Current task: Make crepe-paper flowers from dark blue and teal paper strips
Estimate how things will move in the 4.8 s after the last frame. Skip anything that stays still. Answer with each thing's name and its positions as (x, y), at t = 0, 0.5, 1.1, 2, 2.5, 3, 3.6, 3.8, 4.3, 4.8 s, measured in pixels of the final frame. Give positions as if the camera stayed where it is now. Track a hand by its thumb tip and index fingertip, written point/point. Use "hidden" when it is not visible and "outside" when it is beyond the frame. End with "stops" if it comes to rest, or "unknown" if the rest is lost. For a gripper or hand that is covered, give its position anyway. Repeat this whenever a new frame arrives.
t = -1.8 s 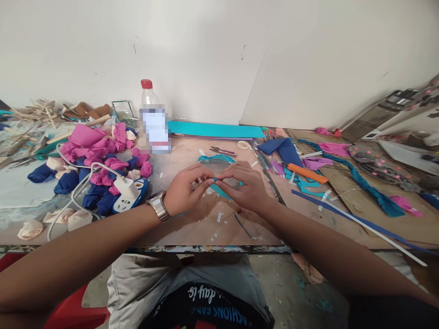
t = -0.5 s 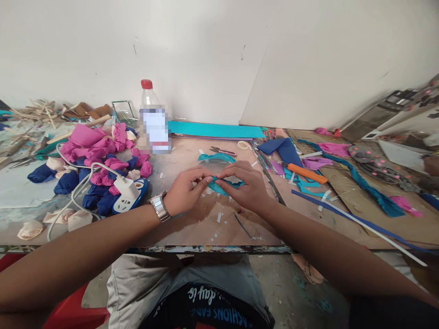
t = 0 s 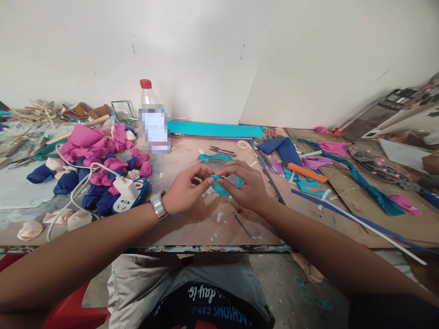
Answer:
left hand: (216, 177)/(216, 176) (216, 176)/(211, 183) (215, 180)/(213, 178) (215, 182)/(216, 177) (214, 180)/(214, 178) (214, 179)/(215, 178) (216, 182)/(214, 177) (216, 182)/(215, 177) (208, 184)/(215, 180) (214, 184)/(214, 176)

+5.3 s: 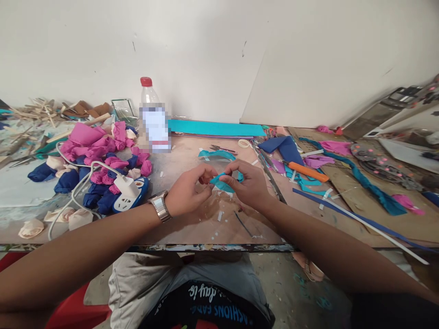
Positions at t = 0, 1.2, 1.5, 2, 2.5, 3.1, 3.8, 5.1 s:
left hand: (211, 187)/(217, 179) (216, 181)/(217, 177) (214, 179)/(215, 178) (214, 177)/(214, 175) (217, 182)/(219, 174) (216, 178)/(217, 170) (214, 178)/(217, 170) (213, 182)/(223, 170)
right hand: (219, 176)/(225, 178) (215, 186)/(223, 181) (217, 181)/(221, 179) (219, 179)/(221, 178) (218, 179)/(221, 178) (218, 179)/(219, 177) (218, 181)/(218, 177) (215, 181)/(218, 178)

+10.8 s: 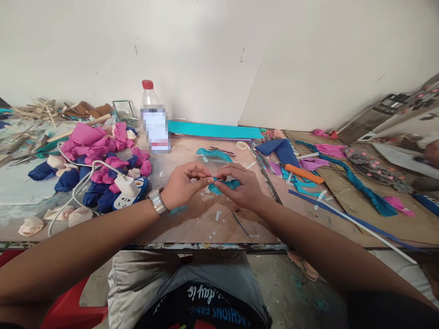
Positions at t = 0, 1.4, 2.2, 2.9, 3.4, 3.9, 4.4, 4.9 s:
teal crepe-paper strip: (222, 186) (220, 176) (221, 177) (220, 185) (222, 183) stops
left hand: (217, 180)/(210, 178) (213, 170)/(209, 180) (216, 178)/(215, 172) (215, 180)/(216, 174) (213, 176)/(214, 174) (216, 180)/(214, 177) stops
right hand: (215, 181)/(216, 180) (223, 173)/(223, 172) (220, 175)/(222, 174) (214, 182)/(216, 179) stops

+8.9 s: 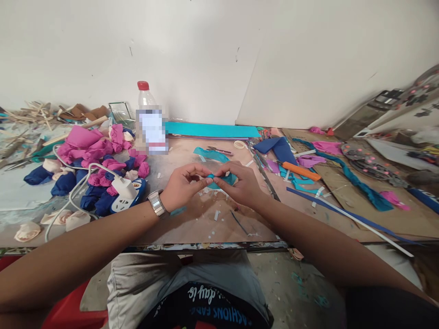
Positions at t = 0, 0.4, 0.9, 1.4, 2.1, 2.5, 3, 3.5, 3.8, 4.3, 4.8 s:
right hand: (213, 179)/(217, 178) (212, 180)/(219, 180) (210, 180)/(216, 179) (213, 180)/(216, 180) (213, 179)/(218, 179) (213, 180)/(217, 179) (212, 178)/(213, 175) (210, 177)/(212, 177) (212, 178)/(212, 176) (211, 180)/(213, 179) (211, 181)/(210, 174)

